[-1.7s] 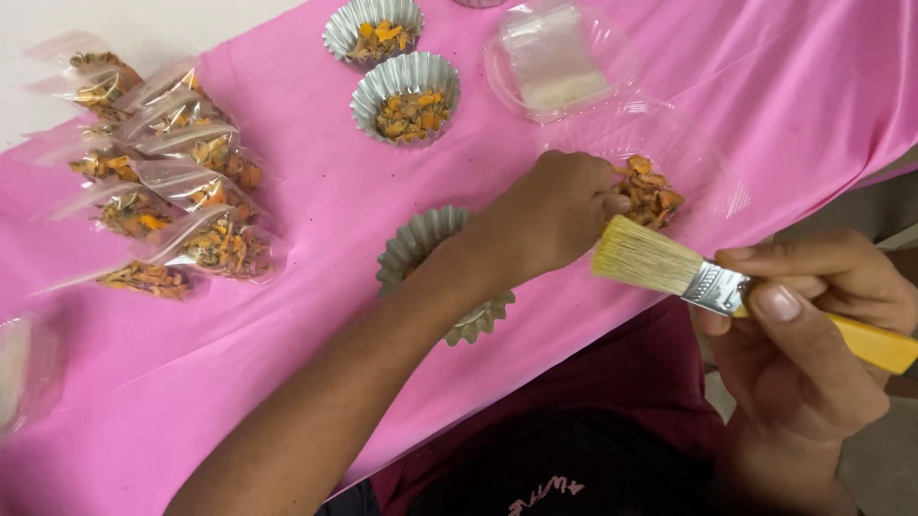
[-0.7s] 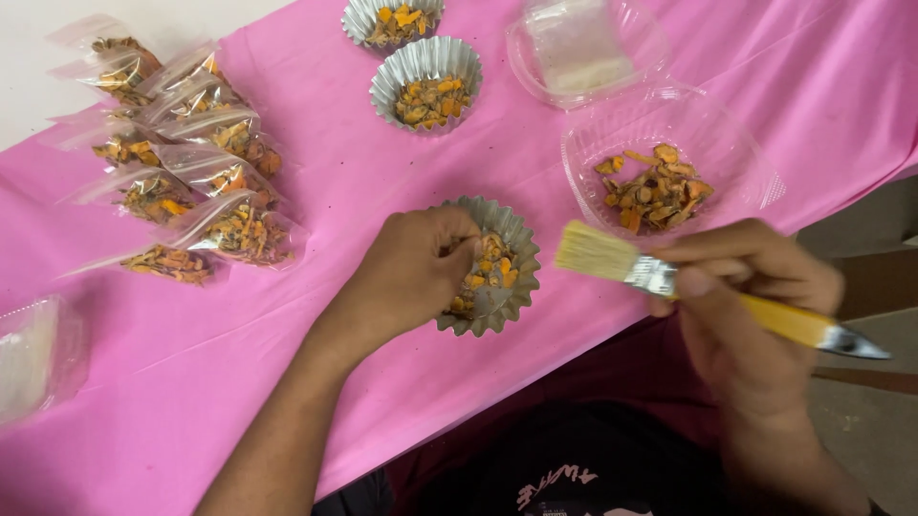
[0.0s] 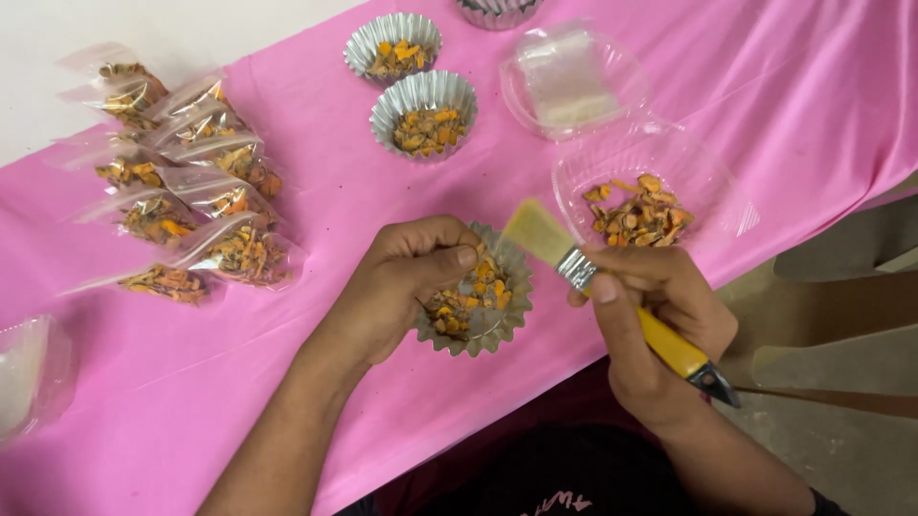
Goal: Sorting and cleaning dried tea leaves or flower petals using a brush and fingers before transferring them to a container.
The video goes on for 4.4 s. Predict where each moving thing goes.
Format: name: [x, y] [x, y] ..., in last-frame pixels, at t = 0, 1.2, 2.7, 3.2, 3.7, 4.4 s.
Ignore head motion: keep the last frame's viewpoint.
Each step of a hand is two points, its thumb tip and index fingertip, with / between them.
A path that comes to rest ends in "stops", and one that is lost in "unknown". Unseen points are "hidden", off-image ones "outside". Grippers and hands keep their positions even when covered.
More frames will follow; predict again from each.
yellow-handled paintbrush: [614, 298] [818, 318] [577, 311] [544, 250] [528, 233] [597, 259]
dried orange petal piece: hidden hidden hidden [480, 249] [483, 242] [463, 232]
left hand: [472, 252]/[475, 267] [484, 261]/[464, 284] [460, 234]/[450, 266] [467, 239]/[478, 268] [472, 251]/[494, 260] [450, 241]/[458, 268]
right hand: [588, 281]/[585, 262] [824, 308]/[807, 271] [546, 291]/[537, 276] [510, 252]/[486, 240] [479, 236]/[473, 236] [531, 270]/[532, 242]

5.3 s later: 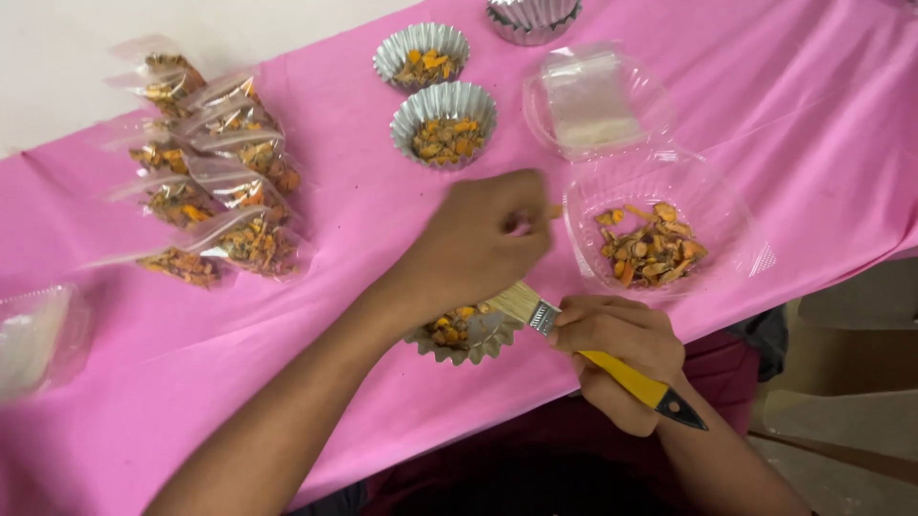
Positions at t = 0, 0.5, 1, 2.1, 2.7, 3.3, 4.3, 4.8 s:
yellow-handled paintbrush: [591, 348] [620, 329] [600, 333] [588, 288] [533, 264] [540, 273] [604, 392] [581, 363]
dried orange petal piece: hidden hidden hidden hidden [491, 251] [484, 279] [500, 239] hidden
left hand: [533, 236]/[519, 245] [452, 254]/[454, 274] [436, 271]/[431, 291] [477, 243]/[460, 270] [486, 251]/[492, 274] [484, 256]/[503, 273] [492, 238]/[478, 264] [600, 245]/[598, 256]
right hand: [591, 356]/[559, 349] [608, 348]/[593, 320] [592, 340]/[576, 321] [579, 293]/[565, 288] [500, 269]/[487, 243] [501, 275]/[491, 279] [575, 365]/[549, 347] unknown

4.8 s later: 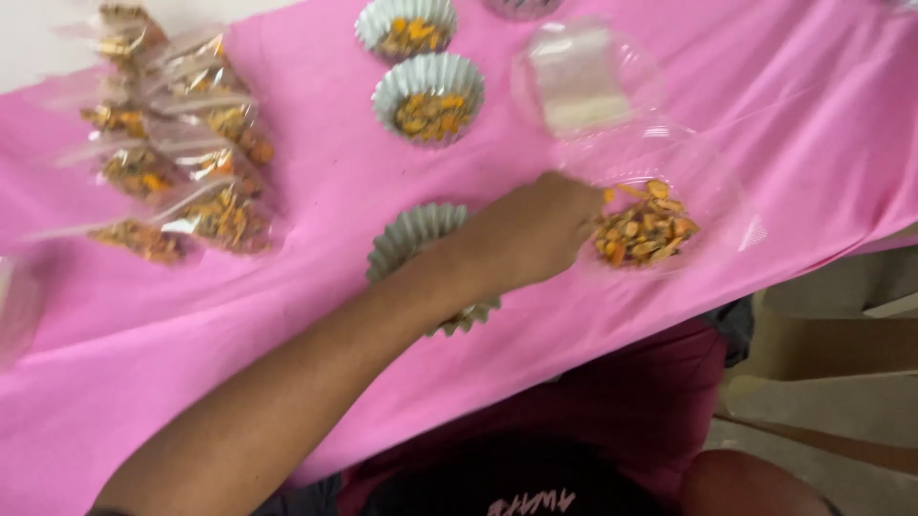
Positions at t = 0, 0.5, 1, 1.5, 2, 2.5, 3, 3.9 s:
yellow-handled paintbrush: [566, 349] [546, 324] [528, 302] [610, 348] [614, 333] [538, 357] [503, 287] [569, 343]
dried orange petal piece: hidden hidden hidden hidden [441, 252] [440, 251] [447, 282] [434, 260]
left hand: [583, 230]/[581, 242] [580, 239]/[559, 254] [406, 271]/[398, 292] [434, 305]/[448, 332] [432, 252]/[439, 267] [434, 252]/[430, 269] [445, 282]/[443, 305] [429, 238]/[408, 269]

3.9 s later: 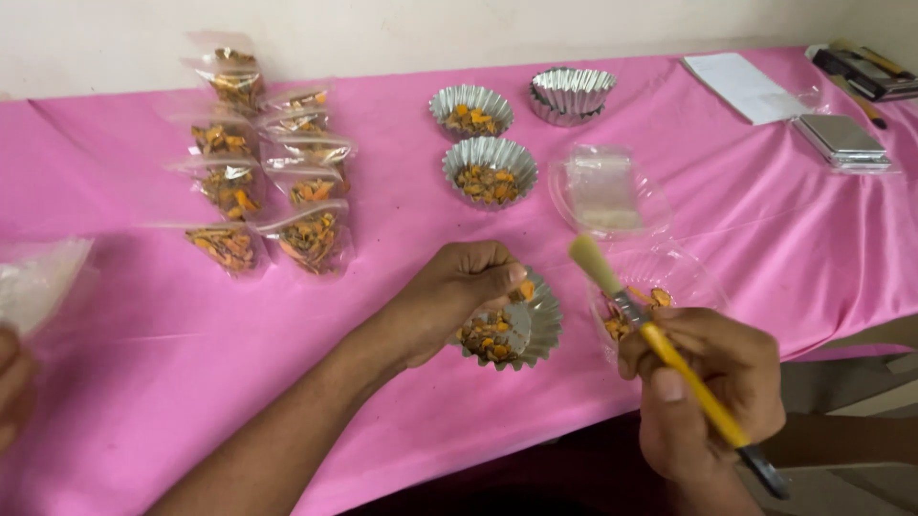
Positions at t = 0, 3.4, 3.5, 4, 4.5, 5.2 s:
yellow-handled paintbrush: [670, 358] hidden hidden [635, 358] [586, 396] [625, 378]
dried orange petal piece: hidden hidden hidden hidden [519, 285] [543, 280]
left hand: [525, 271]/[500, 295] [516, 346]/[514, 354] [511, 350]/[531, 375] [505, 283]/[486, 300] [515, 272]/[493, 296] [543, 273]/[531, 290]
right hand: [665, 367]/[651, 325] [803, 486]/[762, 450] [776, 446]/[736, 411] [639, 357]/[617, 327] [593, 401]/[575, 411] [648, 385]/[616, 398]

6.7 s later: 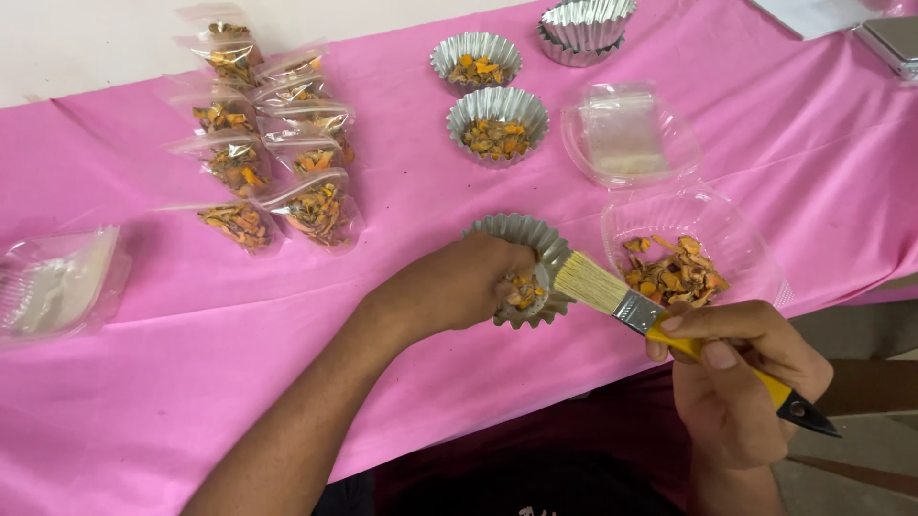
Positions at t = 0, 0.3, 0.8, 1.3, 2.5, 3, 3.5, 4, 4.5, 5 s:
yellow-handled paintbrush: [688, 341] [685, 344] [586, 332] [622, 247] [650, 332] [786, 390] [839, 408] [781, 407] [774, 392] [660, 324]
dried orange petal piece: hidden hidden [507, 237] [532, 250] [529, 257] [625, 226] hidden hidden hidden hidden
left hand: [496, 290]/[527, 316] [483, 295]/[487, 291] [504, 233]/[500, 248] [528, 247]/[534, 259] [521, 257]/[515, 273] [614, 227]/[602, 246] [560, 214]/[562, 218] [441, 284]/[451, 295] [465, 285]/[466, 293] [503, 266]/[499, 277]
right hand: [712, 348]/[684, 325] [706, 349]/[679, 330] [590, 328]/[565, 307] [575, 250]/[558, 227] [693, 360]/[650, 322] [803, 399]/[778, 403] [860, 417]/[824, 428] [830, 424]/[778, 430] [883, 431]/[814, 412] [697, 330]/[654, 315]

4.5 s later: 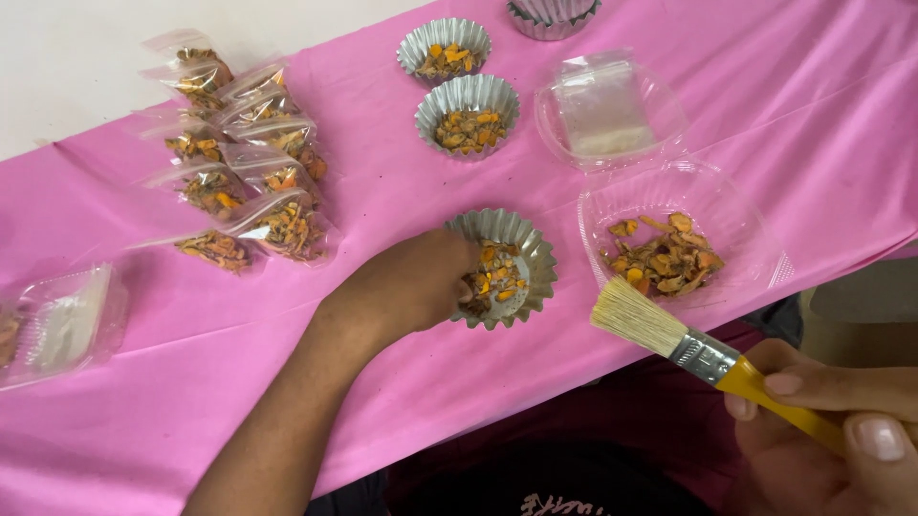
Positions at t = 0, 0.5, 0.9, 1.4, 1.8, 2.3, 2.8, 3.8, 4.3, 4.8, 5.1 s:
yellow-handled paintbrush: [760, 390] [627, 323] [585, 312] [605, 329] [614, 307] [537, 242] [521, 245] [595, 311] [824, 323] [815, 350] [719, 359]
dried orange petal piece: hidden hidden hidden hidden [487, 262] [494, 251] [490, 255] [485, 232] hidden hidden hidden
left hand: [443, 289]/[444, 298] [473, 268]/[466, 282] [465, 271]/[452, 279] [463, 274]/[457, 276] [476, 268]/[462, 275] [485, 268]/[466, 274] [479, 252]/[474, 272] [484, 229]/[477, 261] [626, 214]/[597, 238] [495, 212]/[487, 185] [464, 249]/[468, 255]
right hand: [882, 432]/[805, 411] [662, 330]/[623, 313] [626, 321]/[596, 307] [644, 328]/[606, 317] [658, 321]/[617, 309] [522, 260]/[503, 239] [503, 261]/[497, 242] [594, 316]/[589, 287] [851, 285]/[821, 322] [826, 337]/[829, 350] [722, 364]/[716, 331]

